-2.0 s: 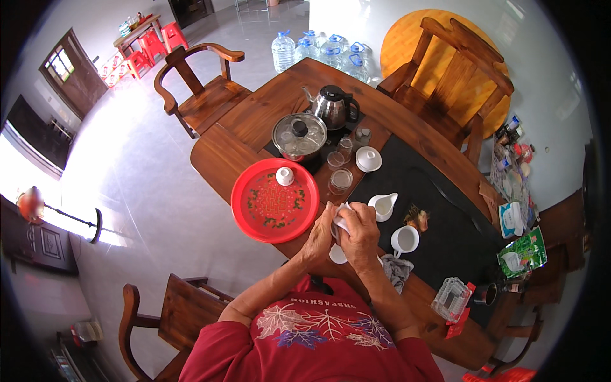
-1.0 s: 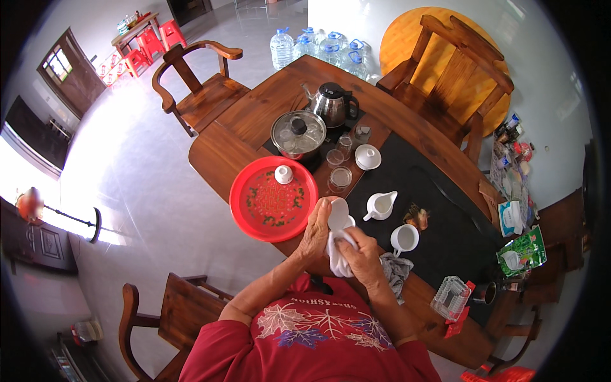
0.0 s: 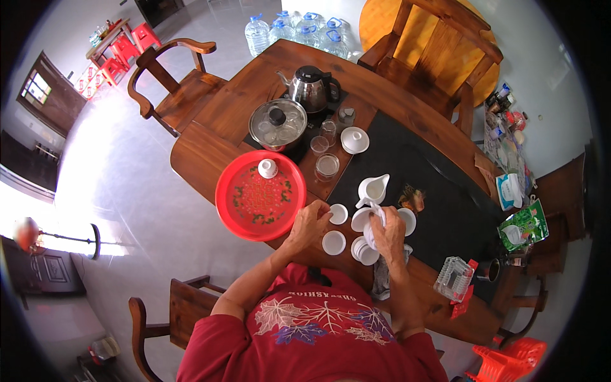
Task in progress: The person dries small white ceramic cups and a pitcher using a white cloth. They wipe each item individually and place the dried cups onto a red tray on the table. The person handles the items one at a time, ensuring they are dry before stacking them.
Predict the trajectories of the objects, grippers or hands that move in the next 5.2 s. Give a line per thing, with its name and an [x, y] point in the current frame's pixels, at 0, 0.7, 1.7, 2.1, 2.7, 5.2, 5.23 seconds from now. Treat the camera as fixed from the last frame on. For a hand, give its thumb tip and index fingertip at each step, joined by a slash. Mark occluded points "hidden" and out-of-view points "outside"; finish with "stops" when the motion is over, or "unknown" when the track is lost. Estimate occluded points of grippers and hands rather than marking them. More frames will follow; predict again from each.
white cloth: [374, 227] [337, 208] [329, 197] [322, 205] [357, 195] [361, 207] [358, 210]
small white ceramic cup: [338, 214] [312, 198] [322, 208] [329, 206] [342, 203] [334, 175] [332, 175]
left hand: [334, 215]/[327, 212] [309, 196]/[312, 193] [330, 201]/[331, 198] [327, 199]/[326, 195] [337, 208]/[344, 209] [339, 189]/[340, 180] [338, 190]/[339, 181]
right hand: [374, 216]/[376, 213] [340, 211]/[344, 210] [329, 188]/[326, 181] [326, 207]/[326, 188] [362, 179]/[350, 176] [364, 184]/[348, 177] [361, 186]/[346, 179]

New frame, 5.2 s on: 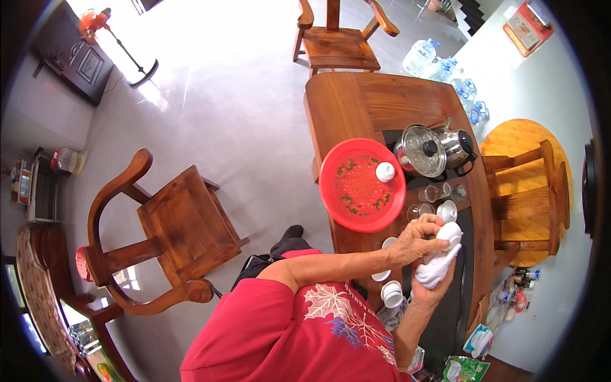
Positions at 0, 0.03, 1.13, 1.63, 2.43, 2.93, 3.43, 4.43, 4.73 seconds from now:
white cloth: [435, 267] [431, 267] [422, 262] [403, 260] [393, 242] [385, 236] [370, 276] [337, 267] [325, 280]
small white ceramic cup: [449, 235] [448, 233] [427, 246] [369, 167] [371, 163] stops
wooden armchair: [172, 234] [172, 234] [172, 234] [172, 234] [172, 234] [172, 234] [179, 255] [194, 290] [188, 285]
left hand: [447, 247]/[448, 241] [446, 247]/[447, 241] [431, 241]/[430, 240] [371, 176]/[369, 159] [370, 175]/[379, 162] [392, 215]/[392, 216] [384, 270]/[385, 272] [353, 271]/[346, 275] [340, 285]/[334, 287]
right hand: [453, 256]/[445, 241] [450, 255]/[442, 240] [419, 254]/[425, 247] [413, 252]/[407, 252] [404, 229]/[401, 227] [386, 233]/[402, 226] [368, 299]/[392, 293] [215, 235]/[221, 239] [217, 228]/[223, 234]

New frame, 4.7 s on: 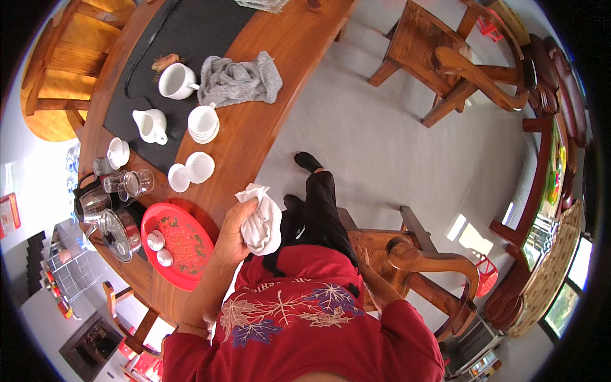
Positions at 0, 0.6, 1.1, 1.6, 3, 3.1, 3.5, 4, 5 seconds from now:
white cloth: [261, 222] [244, 228] [225, 226] [241, 194] [261, 154] [264, 155] [256, 154] [250, 85] [261, 89]
small white ceramic cup: [200, 167] [200, 167] [200, 167] [200, 167] [200, 167] [200, 167] [200, 167] [200, 167] [206, 185]
wooden armchair: [406, 265] [398, 242] [410, 232] [441, 208] hidden hidden hidden [323, 346] [323, 346]
left hand: [249, 203]/[261, 198] [230, 211]/[245, 210] [213, 212]/[227, 206] [225, 180]/[241, 165] [250, 155]/[247, 142] [253, 158]/[250, 144] [259, 169]/[254, 150] [210, 184]/[191, 184] [211, 195]/[208, 188]
right hand: [346, 260]/[346, 249] [378, 252]/[374, 240] [392, 238]/[384, 225] [419, 211]/[405, 200] [405, 172]/[396, 162] [398, 164]/[387, 150] [275, 154]/[256, 144] [261, 89]/[255, 77] [265, 100]/[260, 80]

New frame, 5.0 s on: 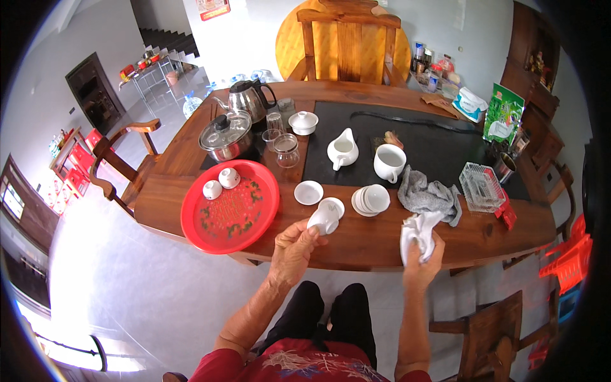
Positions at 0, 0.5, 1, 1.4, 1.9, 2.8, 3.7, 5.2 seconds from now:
white cloth: [418, 235] [330, 232] [301, 261] [309, 256] [339, 243] [311, 261] [314, 260] [332, 254]
small white ceramic cup: [323, 221] [329, 249] [325, 253] [322, 256] [318, 260] hidden [298, 258] [311, 266]
left hand: [313, 229]/[319, 224] [322, 258]/[327, 253] [314, 267]/[317, 256] [311, 262]/[317, 255] [302, 270]/[307, 268] [304, 270]/[311, 257] [285, 262]/[295, 257] [300, 275]/[303, 271]
right hand: [411, 243]/[425, 230] [336, 241]/[340, 226] [312, 271]/[308, 260] [319, 268]/[316, 253] [345, 252]/[340, 237] [314, 279]/[307, 261] [312, 278]/[309, 259] [326, 270]/[328, 253]

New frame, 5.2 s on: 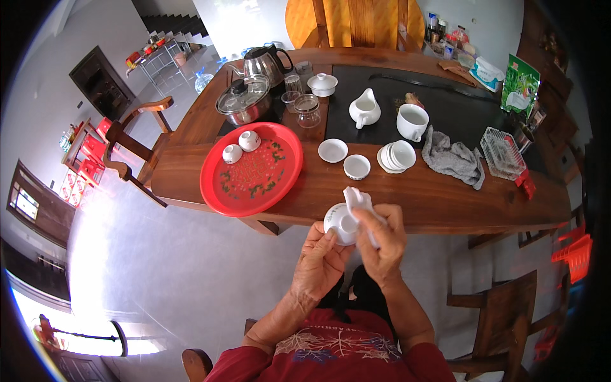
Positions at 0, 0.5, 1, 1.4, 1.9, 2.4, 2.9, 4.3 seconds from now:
white cloth: [363, 210] [345, 214] [366, 226] [366, 251] [363, 259] [353, 257] [364, 257] [366, 272]
small white ceramic cup: [341, 223] [328, 220] [342, 223] [348, 226] [351, 237] [342, 229] [271, 190] [224, 172]
left hand: [329, 233]/[333, 229] [324, 230]/[325, 229] [328, 235]/[331, 231] [337, 232]/[336, 215] [343, 242]/[347, 220] [345, 242]/[341, 216] [283, 202]/[262, 182] [325, 168]/[329, 159]
right hand: [356, 227]/[360, 208] [346, 234]/[344, 216] [363, 231]/[362, 216] [361, 229]/[355, 230] [349, 259]/[349, 245] [353, 254]/[346, 238] [369, 257]/[359, 246] [367, 271]/[359, 260]

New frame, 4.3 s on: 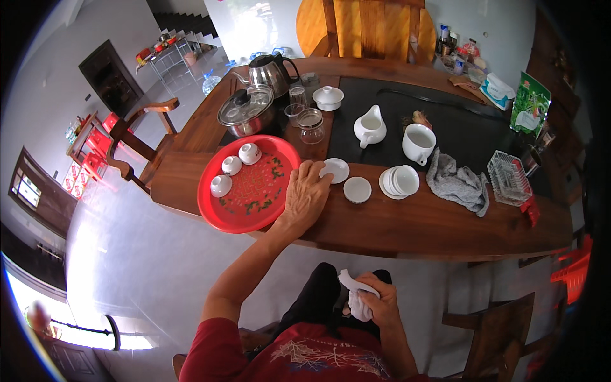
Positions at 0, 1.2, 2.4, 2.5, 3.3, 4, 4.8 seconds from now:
white cloth: [359, 296] [340, 258] [372, 268] [369, 264] [353, 270] [375, 273] [352, 263]
small white ceramic cup: [334, 171] [363, 255] [359, 276] [358, 273] [343, 248] [360, 256] [335, 267]
left hand: [325, 187]/[329, 179] [340, 263]/[345, 252] [341, 267]/[357, 265] [341, 265]/[357, 264] [333, 260]/[342, 255] [341, 261]/[353, 248] [315, 249]/[347, 247]
right hand: [360, 295]/[353, 284] [340, 272]/[340, 253] [375, 264]/[367, 248] [375, 263]/[368, 248] [346, 279]/[351, 264] [380, 257]/[371, 245] [348, 270]/[347, 255]

